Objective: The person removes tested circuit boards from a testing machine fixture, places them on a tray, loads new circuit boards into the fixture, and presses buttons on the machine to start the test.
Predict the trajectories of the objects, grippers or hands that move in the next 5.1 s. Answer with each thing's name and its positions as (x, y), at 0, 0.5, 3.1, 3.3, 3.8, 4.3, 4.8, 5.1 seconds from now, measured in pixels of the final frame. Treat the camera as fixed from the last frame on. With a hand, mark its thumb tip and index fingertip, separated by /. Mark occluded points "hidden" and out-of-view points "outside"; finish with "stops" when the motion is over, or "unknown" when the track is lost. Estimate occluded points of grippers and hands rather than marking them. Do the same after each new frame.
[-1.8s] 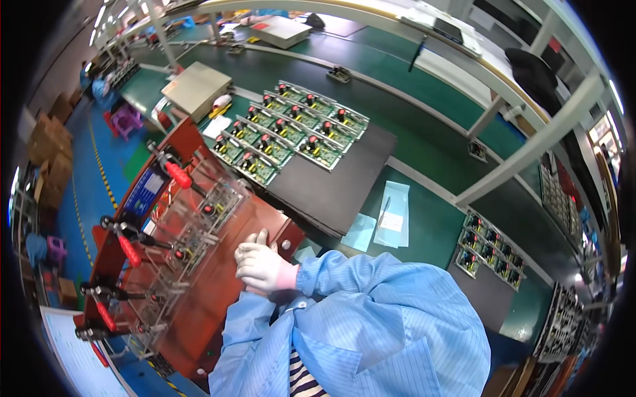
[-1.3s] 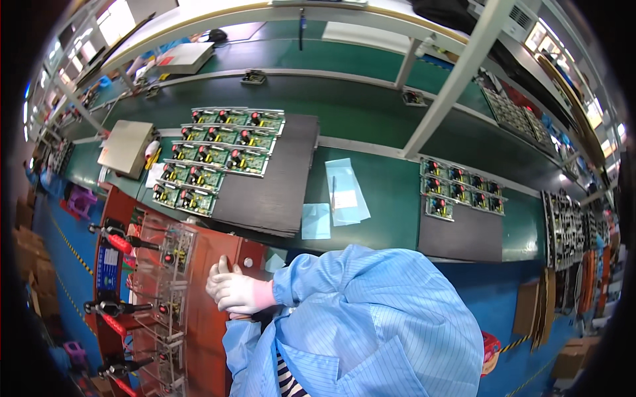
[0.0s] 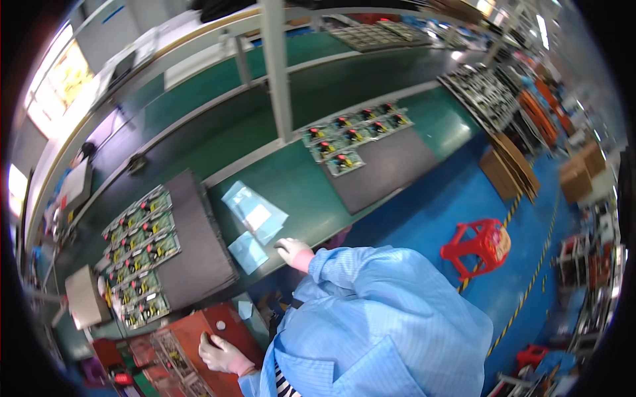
right hand: (279, 249)/(276, 246) (223, 134)/(216, 135) (226, 260)/(223, 263) (227, 261)/(223, 264) (226, 262)/(223, 265) (228, 264)/(225, 266) (220, 283)/(219, 286) (215, 320)/(214, 324)

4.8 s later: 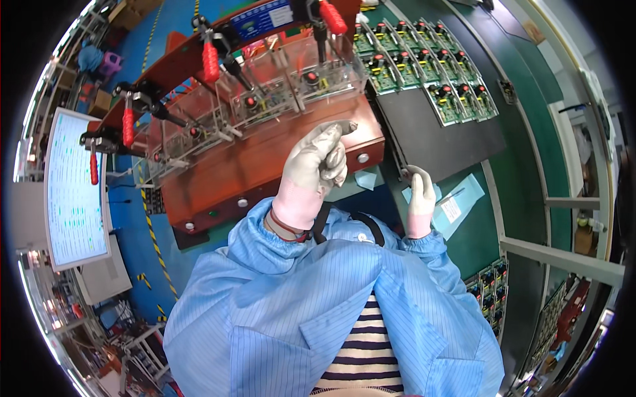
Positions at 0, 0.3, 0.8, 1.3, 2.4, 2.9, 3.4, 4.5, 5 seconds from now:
left hand: (330, 128)/(351, 128) (311, 135)/(328, 140) (298, 152)/(290, 157) (300, 152)/(292, 157) unknown
right hand: (416, 174)/(408, 167) (377, 159)/(368, 152) (319, 153)/(314, 148) (319, 156)/(313, 151) (319, 161)/(313, 155) (318, 163)/(313, 156) (318, 164)/(313, 157) (399, 280)/(400, 281) (419, 215)/(413, 201)

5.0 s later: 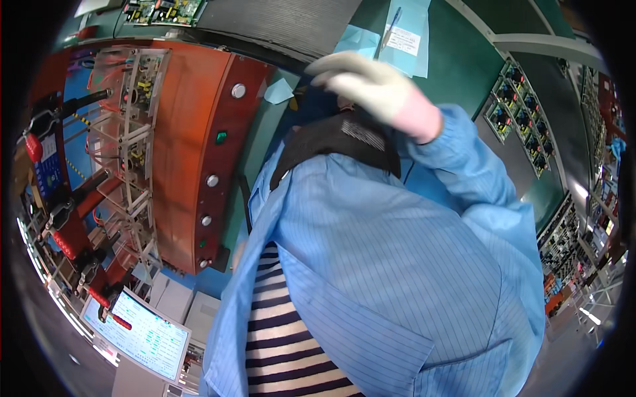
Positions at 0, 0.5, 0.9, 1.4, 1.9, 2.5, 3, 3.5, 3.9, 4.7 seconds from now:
left hand: (251, 227)/(257, 226) (319, 137)/(303, 135) (334, 168)/(317, 113) (321, 167)/(317, 107) (320, 158)/(315, 109) (330, 149)/(316, 110) (330, 152)/(319, 111) (325, 146)/(316, 110) (317, 142)/(315, 110) (311, 142)/(316, 109)
right hand: (345, 96)/(328, 83) (395, 140)/(385, 138) (422, 149)/(403, 136) (414, 143)/(399, 132) (410, 138)/(399, 122) (413, 144)/(408, 121) stops

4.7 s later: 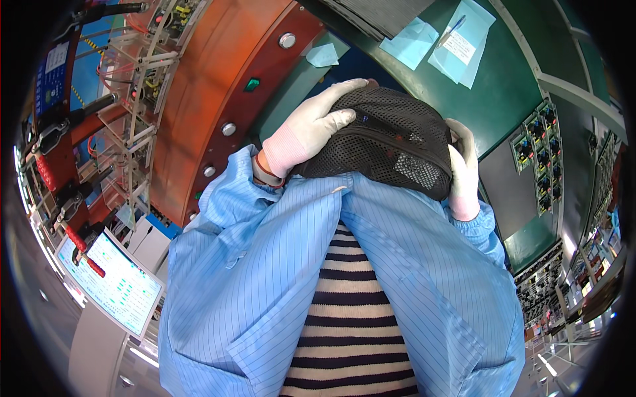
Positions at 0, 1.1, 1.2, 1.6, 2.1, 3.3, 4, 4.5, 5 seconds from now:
left hand: (353, 114)/(366, 83) (359, 127)/(365, 85) (355, 126)/(366, 85) (362, 110)/(364, 83) (301, 107)/(305, 93) (313, 106)/(313, 91) (302, 122)/(300, 111) (258, 97)/(246, 94) (268, 74)/(242, 72)
right hand: (447, 144)/(446, 122) (451, 145)/(446, 121) (449, 143)/(442, 121) (419, 89)/(408, 81) (366, 123)/(371, 117) (368, 79)/(374, 85) (394, 97)/(399, 103) (430, 121)/(436, 117) (110, 108)/(87, 96)

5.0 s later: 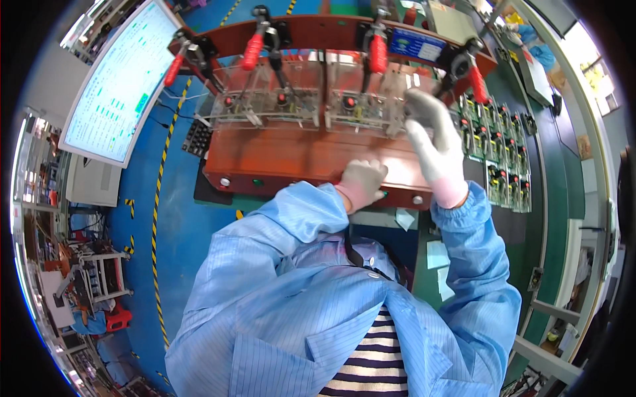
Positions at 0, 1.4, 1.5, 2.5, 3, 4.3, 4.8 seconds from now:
green circuit board: (285, 101) (285, 101) (285, 101) (285, 101) (285, 101) hidden (301, 142)
red-handled toggle clamp: (254, 48) (254, 48) (254, 48) (254, 48) (254, 48) (268, 26) outside
left hand: (381, 195)/(375, 177) (389, 191)/(384, 181) (393, 200)/(391, 182) (393, 193)/(395, 183) (389, 194)/(388, 184) (298, 143)/(300, 120) (293, 130)/(291, 119)
right hand: (409, 127)/(410, 99) (387, 81)/(388, 55) (391, 82)/(392, 56) (397, 85)/(400, 62) (398, 84)/(405, 56) outside (268, 173)/(273, 172)

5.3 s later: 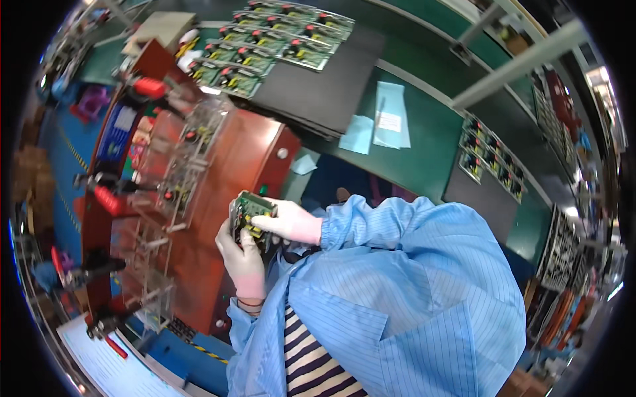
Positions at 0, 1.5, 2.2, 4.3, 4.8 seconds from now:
green circuit board: (306, 53) (306, 53) (235, 223) hidden hidden
left hand: (247, 232)/(232, 218) (314, 214)/(317, 222) (277, 251)/(252, 240) (202, 240)/(183, 237) (203, 240)/(182, 237)
right hand: (254, 219)/(248, 207) (322, 53)/(325, 50) (247, 191)/(249, 188) unknown

